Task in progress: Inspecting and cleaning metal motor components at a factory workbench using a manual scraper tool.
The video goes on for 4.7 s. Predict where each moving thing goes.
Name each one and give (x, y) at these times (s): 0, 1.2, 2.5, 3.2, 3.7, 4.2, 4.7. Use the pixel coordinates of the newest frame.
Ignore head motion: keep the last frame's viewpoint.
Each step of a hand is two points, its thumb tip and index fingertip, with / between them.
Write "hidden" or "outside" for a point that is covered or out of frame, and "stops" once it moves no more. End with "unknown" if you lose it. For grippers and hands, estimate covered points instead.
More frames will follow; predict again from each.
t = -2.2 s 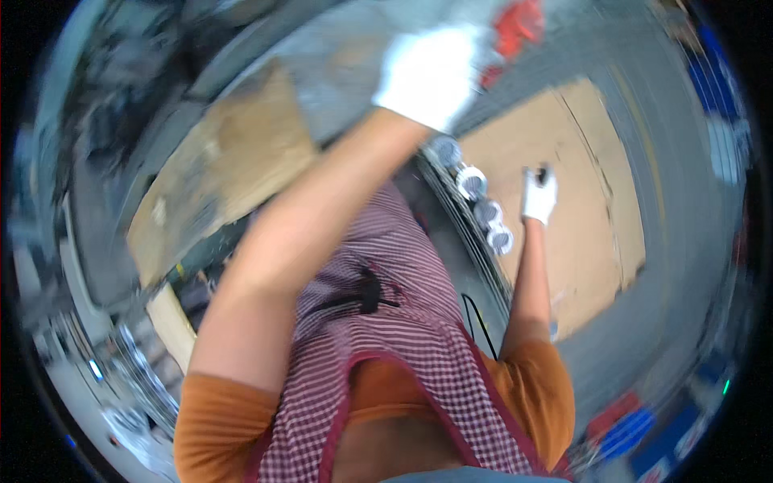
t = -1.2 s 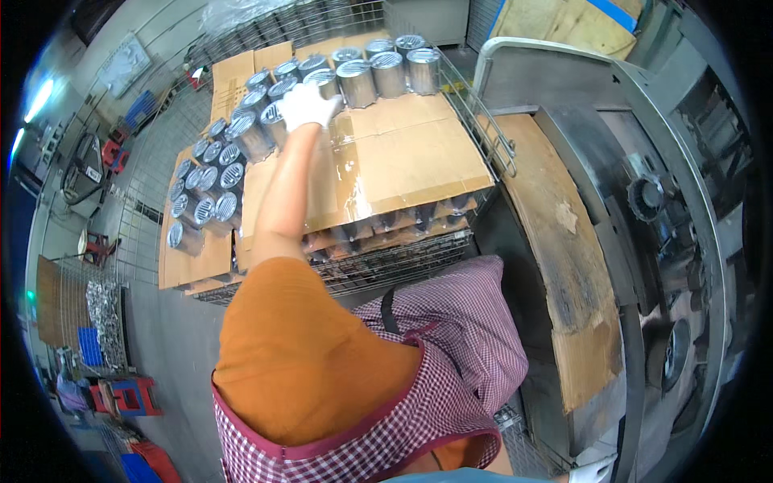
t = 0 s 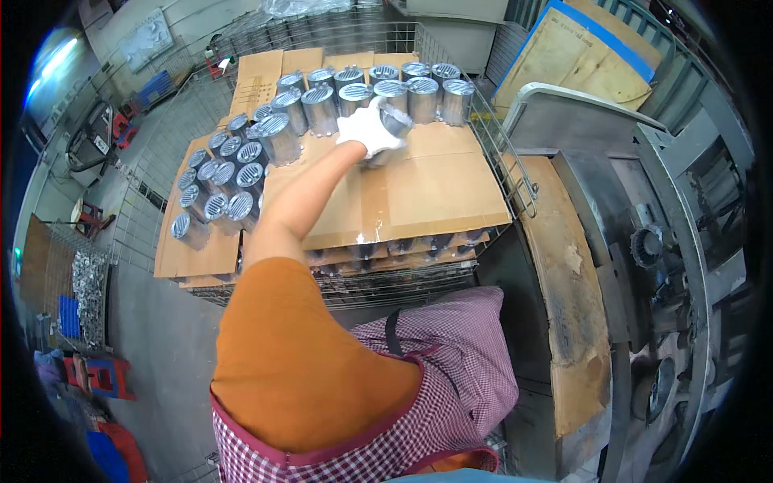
finned metal motor housing: (386, 130) (567, 201) stops
finned metal motor housing: (279, 138) (279, 138) (338, 134) (538, 122) (546, 165) (544, 157) (544, 157)
left hand: (402, 144)/(380, 101) (586, 212)/(577, 190) (341, 114)/(315, 107) (549, 102)/(542, 90) (559, 166)/(562, 151) (569, 280)/(582, 259) (569, 276)/(581, 252)

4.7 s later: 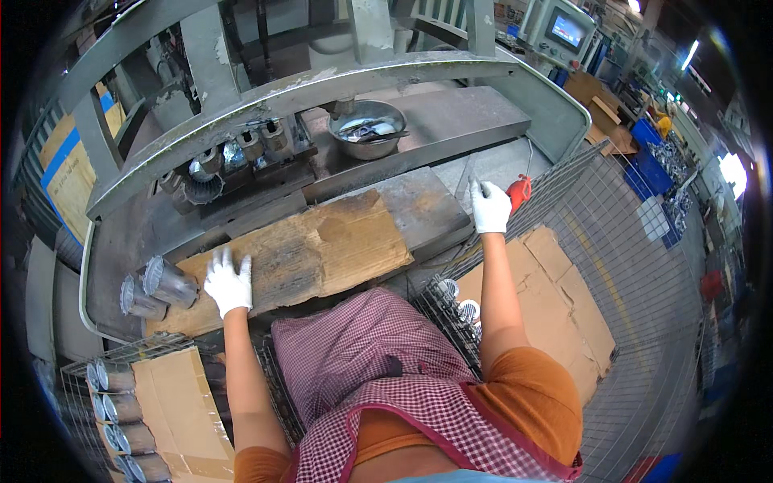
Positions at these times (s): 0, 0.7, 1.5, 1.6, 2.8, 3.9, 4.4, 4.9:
finned metal motor housing: (170, 283) (170, 283) (170, 283) (170, 283) (170, 283) (170, 283) (170, 283) (176, 264)
finned metal motor housing: hidden hidden (273, 139) (273, 139) (282, 125) (272, 256) stops
finned metal motor housing: (203, 184) (203, 184) (203, 184) (203, 184) (203, 184) (237, 153) (244, 147) (244, 147)
left hand: (247, 263)/(225, 248) (249, 262)/(231, 251) (253, 260)/(238, 253) (252, 259)/(234, 249) (257, 260)/(246, 253) (249, 167)/(238, 165) (160, 206)/(156, 213) (153, 248)/(159, 252)
right hand: (472, 180)/(481, 193) (471, 181)/(480, 196) (349, 223)/(353, 217) (326, 241)/(328, 242) (271, 123)/(284, 113) (259, 186)/(276, 179) (251, 176)/(266, 169) (315, 192)/(321, 186)

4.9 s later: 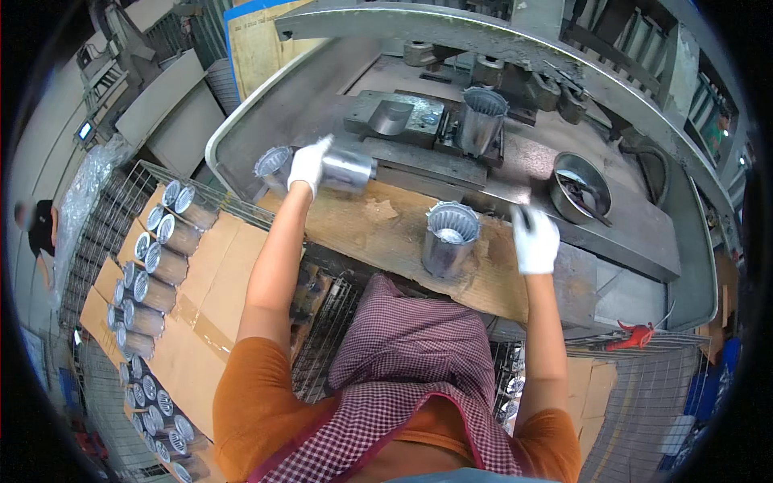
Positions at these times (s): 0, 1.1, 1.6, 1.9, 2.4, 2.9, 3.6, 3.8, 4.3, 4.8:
finned metal motor housing: (345, 169) (403, 120) (391, 118) stops
finned metal motor housing: (449, 239) (449, 239) (512, 277) (518, 282) (502, 262) (497, 262) (486, 248) (461, 231) (446, 240) (446, 240)
red air blow gun: (633, 336) (633, 336) (629, 318) (546, 325) (511, 289) (504, 290) (515, 292) (553, 286) (640, 313) (636, 313)
left hand: (331, 138)/(331, 144) (408, 140)/(389, 133) (496, 281)/(514, 237) (499, 285)/(517, 249) (482, 267)/(492, 235) (478, 262)/(487, 237) (467, 252)/(473, 220) (458, 225)/(453, 190) (379, 186)/(387, 162) (386, 200)/(376, 187)
right hand: (514, 211)/(521, 210) (547, 274)/(563, 263) (617, 304)/(622, 305) (527, 331)/(532, 312) (490, 303)/(495, 312) (485, 311)/(489, 317) (493, 313)/(498, 313) (534, 304)/(540, 304) (629, 305)/(634, 309) (635, 306)/(624, 310)

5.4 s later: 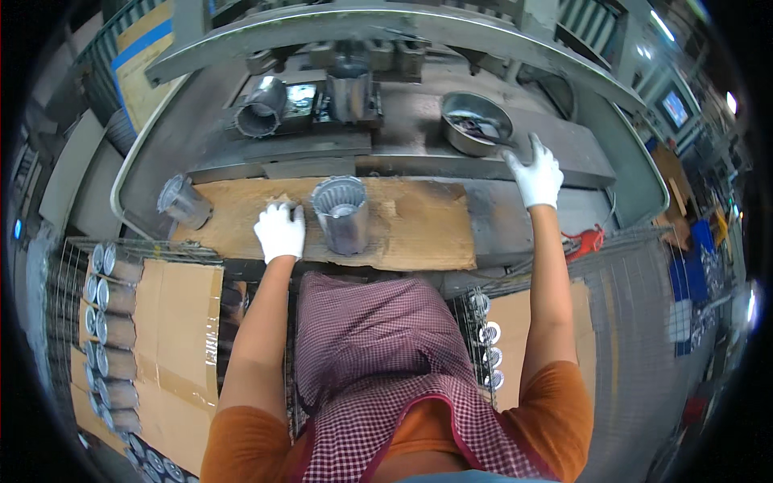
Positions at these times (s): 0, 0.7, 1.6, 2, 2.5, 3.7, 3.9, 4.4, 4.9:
finned metal motor housing: (342, 215) (342, 215) (342, 215) (342, 215) (342, 215) (354, 208) (348, 213) (431, 285) (453, 315)
red air blow gun: (586, 244) (586, 244) (586, 244) (591, 242) (424, 278) (601, 237) (590, 240) (582, 262) (582, 262)
left hand: (299, 209)/(288, 208) (303, 208)/(296, 209) (301, 205)/(294, 206) (289, 200)/(279, 198) (277, 193)/(266, 188) (355, 215)/(315, 174) (364, 220)/(319, 189) (434, 337)/(416, 304) (446, 361)/(442, 333)
right hand: (514, 152)/(537, 134) (393, 64)/(406, 61) (509, 137)/(515, 136) (577, 224)/(596, 235) (416, 299)/(424, 277) (589, 227)/(600, 223) (578, 241)/(602, 243) (467, 292)/(479, 268) (461, 294)/(443, 277)

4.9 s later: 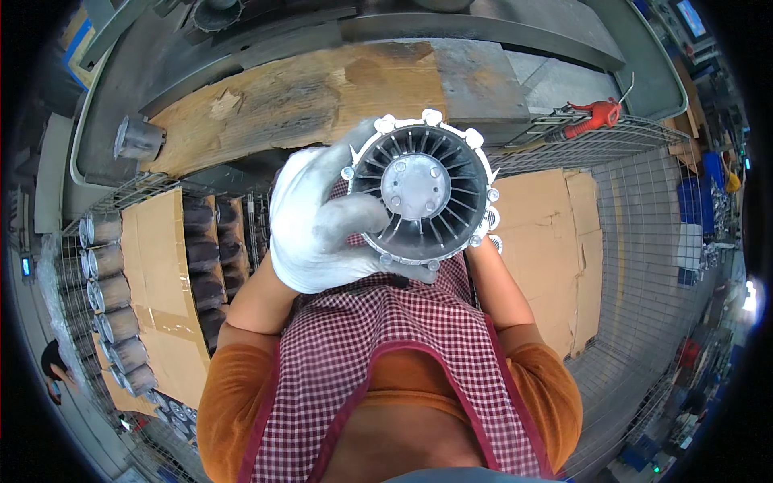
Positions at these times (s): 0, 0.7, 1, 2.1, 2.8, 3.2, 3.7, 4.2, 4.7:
finned metal motor housing: (139, 139) (139, 139) (139, 139) (139, 139) (139, 133) (207, 116) (206, 110) stops
finned metal motor housing: (418, 191) (497, 209) (519, 274) hidden hidden hidden hidden hidden hidden
finned metal motor housing: (135, 379) (135, 379) (135, 379) (135, 379) (135, 379) (135, 379) (135, 379) (142, 385) (167, 377)
left hand: (397, 252)/(378, 212) (511, 181)/(523, 123) (551, 106)/(532, 74) (552, 119)/(547, 113) (143, 112)/(136, 120) (215, 82)/(210, 88) (96, 323)/(96, 332) (121, 369)/(133, 381) (138, 357)/(143, 366)
right hand: (437, 167)/(418, 149) (522, 223)/(502, 209) (520, 270)/(528, 283) (585, 126)/(602, 117) (559, 64)/(568, 68) (560, 57)/(570, 60) (569, 65)/(572, 69) (578, 69)/(580, 74) (548, 51)/(555, 53)

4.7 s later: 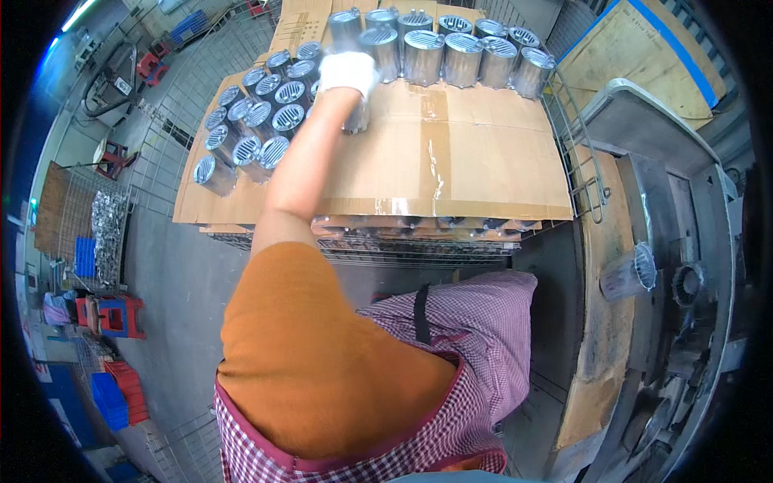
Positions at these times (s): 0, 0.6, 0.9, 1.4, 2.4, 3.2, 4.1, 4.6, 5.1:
finned metal motor housing: hidden hidden hidden (678, 315) (678, 315) (678, 315) (678, 315) (678, 315) (664, 321)
finned metal motor housing: (351, 106) (632, 154) (623, 177) (611, 164) (614, 168) (613, 172) (618, 175) (626, 169) hidden
left hand: (382, 70)/(364, 70) (659, 133)/(630, 115) (632, 185)/(635, 161) (614, 155)/(629, 143) (612, 161)/(631, 144) (616, 163)/(633, 146) (621, 171)/(635, 153) (622, 186)/(638, 162) (633, 188)/(646, 169)
right hand: outside outside outside outside outside outside outside (641, 390)/(645, 389) (688, 323)/(688, 330)

